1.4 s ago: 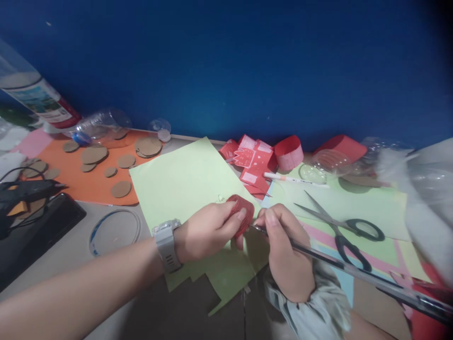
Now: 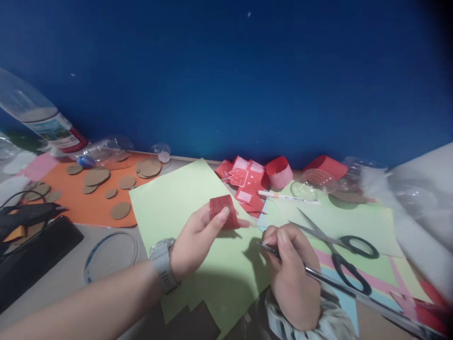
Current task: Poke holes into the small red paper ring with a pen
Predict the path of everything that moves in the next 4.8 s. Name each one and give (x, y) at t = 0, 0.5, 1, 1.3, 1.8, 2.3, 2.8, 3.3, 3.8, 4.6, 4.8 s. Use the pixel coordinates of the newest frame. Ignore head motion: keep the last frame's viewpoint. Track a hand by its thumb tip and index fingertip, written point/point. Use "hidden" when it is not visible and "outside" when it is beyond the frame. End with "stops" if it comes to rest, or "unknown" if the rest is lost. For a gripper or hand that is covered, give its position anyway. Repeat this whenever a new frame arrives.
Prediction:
small red paper ring: (224, 211) (242, 243) (241, 233) (248, 245) (238, 231) (217, 208) (227, 217) stops
clear pen with black grip: (343, 287) (354, 295) (360, 291) (364, 286) (360, 308) (303, 260) (311, 274) (310, 274) (325, 310) (333, 315) (310, 274)
left hand: (229, 206)/(240, 216) (244, 232)/(250, 267) (242, 229)/(263, 246) (255, 254)/(274, 269) (218, 206)/(264, 235) (185, 202)/(235, 192) (197, 215)/(252, 211) (213, 217)/(259, 217) (204, 196)/(253, 206) (209, 205)/(264, 215) (205, 202)/(257, 209)
right hand: (276, 231)/(271, 249) (266, 233)/(262, 254) (284, 229)/(276, 246) (291, 224)/(283, 238) (296, 234)/(286, 247) (248, 232)/(236, 248) (244, 239)/(233, 252) (246, 243)/(231, 247) (232, 246)/(217, 249) (235, 245)/(225, 238) (244, 239)/(226, 241)

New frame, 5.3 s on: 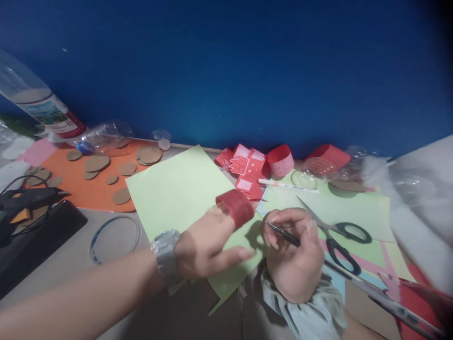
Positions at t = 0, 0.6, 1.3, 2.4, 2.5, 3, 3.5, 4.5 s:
small red paper ring: (236, 207) (237, 212) (238, 211) (236, 209) (236, 210) (237, 206) (243, 214) (242, 212)
clear pen with black grip: (347, 276) (337, 256) (344, 262) (350, 265) (351, 267) (352, 265) (349, 265) (313, 272)
left hand: (254, 253)/(263, 212) (246, 221)/(253, 232) (245, 215)/(252, 232) (244, 210)/(255, 223) (241, 204)/(257, 224) (246, 216)/(263, 213) (252, 233)/(268, 231) (249, 238)/(267, 225)
right hand: (305, 219)/(275, 225) (301, 207)/(275, 212) (298, 210)/(270, 218) (304, 212)/(278, 219) (303, 212)/(277, 220) (301, 211)/(275, 218) (303, 211)/(278, 219) (258, 208)/(254, 218)

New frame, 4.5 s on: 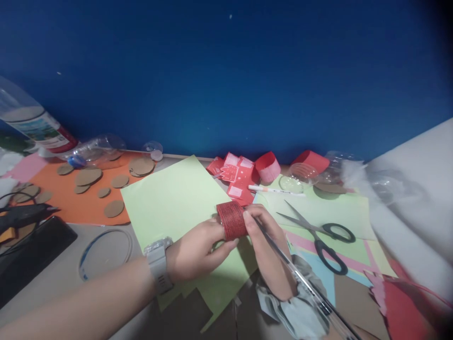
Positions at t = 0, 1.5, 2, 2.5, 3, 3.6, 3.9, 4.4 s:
small red paper ring: (232, 219) (231, 230) stops
clear pen with black grip: (297, 274) (326, 242) (339, 244) (331, 236) (333, 238) (330, 238) (330, 237) (335, 240)
left hand: (239, 244)/(256, 230) (236, 235)/(241, 260) (238, 233)/(241, 261) (238, 233)/(239, 260) stops
right hand: (246, 214)/(243, 224) (254, 205)/(252, 221) (258, 215)/(259, 235) (255, 213)/(258, 233) (256, 213)/(259, 233) (252, 216)/(255, 235) stops

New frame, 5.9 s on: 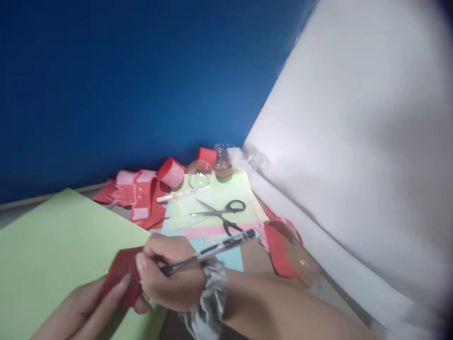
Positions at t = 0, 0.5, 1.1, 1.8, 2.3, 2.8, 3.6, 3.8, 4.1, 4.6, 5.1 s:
clear pen with black grip: (205, 254) (211, 249) (212, 243) (211, 250) (211, 254) (210, 260) (212, 261) (212, 261) (213, 264) (211, 272) (210, 285)
right hand: (135, 265)/(149, 277) (146, 252)/(159, 269) (145, 246)/(158, 267) (143, 251)/(157, 272) (138, 254)/(153, 278) (135, 266)/(148, 288) (138, 266)/(149, 286) (138, 266)/(149, 286) (138, 268)/(145, 292) (138, 270)/(146, 290) (137, 276)/(147, 299)

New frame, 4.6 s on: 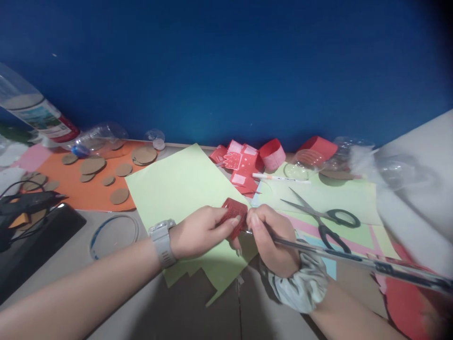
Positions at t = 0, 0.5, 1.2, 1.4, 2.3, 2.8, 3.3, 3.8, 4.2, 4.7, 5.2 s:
small red paper ring: (235, 215) (235, 216) (235, 214) (235, 215) (235, 216) (235, 214) (228, 205) (225, 195) (224, 193) (222, 192) (228, 197)
clear pen with black grip: (341, 256) (336, 266) (331, 265) (330, 271) (328, 279) (322, 281) (332, 268) (341, 257) (347, 258) (342, 257) (341, 258)
left hand: (240, 220)/(240, 242) (240, 219)/(237, 241) (239, 220)/(237, 241) (239, 220)/(236, 239) (240, 220)/(233, 236) (240, 221)/(233, 234) (231, 199)/(245, 219) (231, 194)/(248, 206) (233, 197)/(250, 200) (231, 192)/(250, 194) (232, 196)/(253, 196)
right hand: (249, 216)/(251, 234) (246, 220)/(250, 240) (246, 221)/(251, 239) (245, 224)/(251, 242) (244, 228)/(253, 245) (242, 229)/(250, 247) unknown

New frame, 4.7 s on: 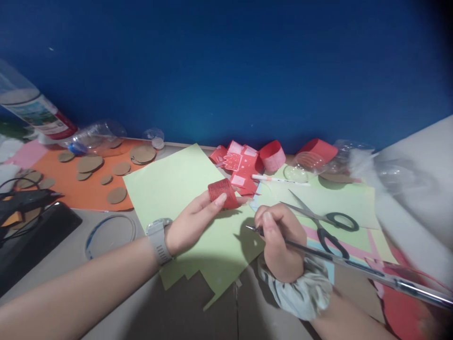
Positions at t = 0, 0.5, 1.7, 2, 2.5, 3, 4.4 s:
small red paper ring: (222, 194) (228, 199) (227, 196) (227, 201) (227, 200) (243, 192) (237, 194)
clear pen with black grip: (343, 263) (342, 264) (300, 253) (296, 255) (294, 263) (311, 257) (313, 258)
left hand: (231, 194)/(250, 196) (232, 197)/(253, 198) (229, 206)/(248, 187) (223, 197)/(245, 193) (224, 192)/(244, 194) (222, 191)/(229, 198) (212, 183)/(219, 200)
right hand: (263, 214)/(263, 230) (262, 216)/(262, 230) (252, 202)/(250, 203) (238, 204)/(234, 212) (235, 206)/(239, 219) (253, 196)/(254, 211) (248, 196)/(251, 212)

